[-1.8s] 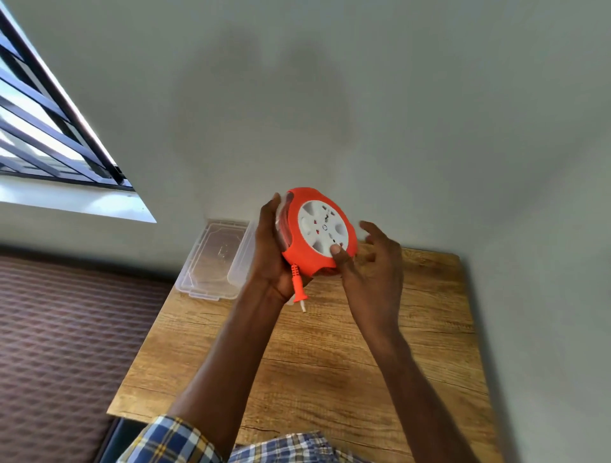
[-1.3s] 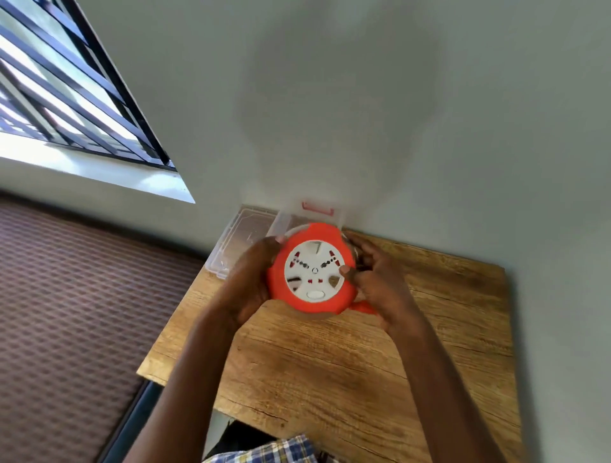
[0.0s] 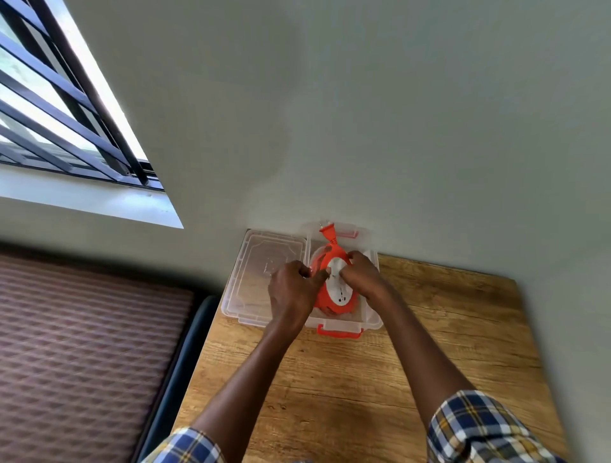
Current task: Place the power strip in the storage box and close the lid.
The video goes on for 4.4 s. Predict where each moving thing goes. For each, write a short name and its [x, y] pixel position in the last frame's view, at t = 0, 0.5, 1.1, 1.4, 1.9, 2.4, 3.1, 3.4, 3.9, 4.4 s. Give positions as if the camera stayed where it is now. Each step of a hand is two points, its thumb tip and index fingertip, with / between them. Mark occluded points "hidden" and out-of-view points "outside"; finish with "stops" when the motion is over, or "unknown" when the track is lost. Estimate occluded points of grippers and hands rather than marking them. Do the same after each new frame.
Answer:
round orange and white power strip reel: [335, 283] [339, 284] [341, 290] [348, 295] [396, 322] stops
clear plastic storage box with red latches: [343, 284] [343, 284] [346, 288] [352, 292] [406, 324] stops
clear plastic box lid: [264, 277] [264, 277] [264, 277] [264, 277] [264, 277] [264, 277] [266, 277] [263, 279] [382, 277] [401, 312]
left hand: [327, 268]/[312, 280] [335, 280]/[307, 271] [318, 301]/[300, 319] [305, 304]/[301, 301] [355, 295]/[352, 295] [340, 288]/[337, 285] [232, 295]/[224, 301] [228, 293]/[224, 290] [342, 310]/[358, 293] [345, 316]/[344, 319]
right hand: [338, 270]/[343, 256] [337, 269]/[343, 255] [355, 255]/[359, 225] [386, 259]/[387, 239] [460, 343]/[475, 349] [463, 325]/[478, 317] [277, 261]/[291, 248] [283, 256]/[293, 248] [428, 265]/[412, 267] [454, 305]/[453, 302]

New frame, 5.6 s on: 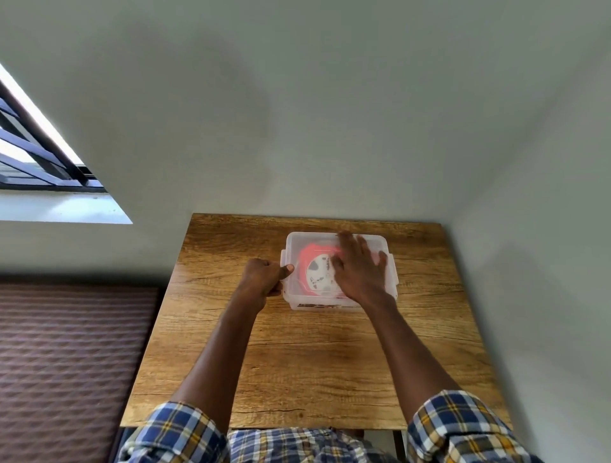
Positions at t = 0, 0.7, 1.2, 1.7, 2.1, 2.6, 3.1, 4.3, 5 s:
round orange and white power strip reel: [324, 272] [324, 272] [324, 272] [324, 272] [324, 272] [324, 272] [324, 272] [297, 258] [217, 246]
clear plastic storage box with red latches: [339, 274] [344, 276] [338, 277] [335, 279] [335, 275] [339, 274] [340, 274] [306, 257] [213, 240]
clear plastic box lid: [339, 267] [346, 269] [341, 270] [338, 271] [337, 268] [338, 268] [338, 269] [305, 251] [207, 234]
left hand: [293, 269]/[285, 275] [330, 258]/[319, 224] [377, 269]/[396, 245] [375, 270]/[394, 251] [380, 265]/[386, 236] [291, 262]/[286, 290] [293, 266]/[284, 272] [269, 257]/[243, 239] [174, 263]/[177, 268]
right hand: [334, 255]/[341, 232] [382, 261]/[376, 265] [384, 273]/[394, 270] [379, 278]/[396, 277] [386, 278]/[403, 272] [279, 253]/[277, 240] [270, 257]/[277, 261] [335, 255]/[365, 230] [244, 209]/[236, 213]

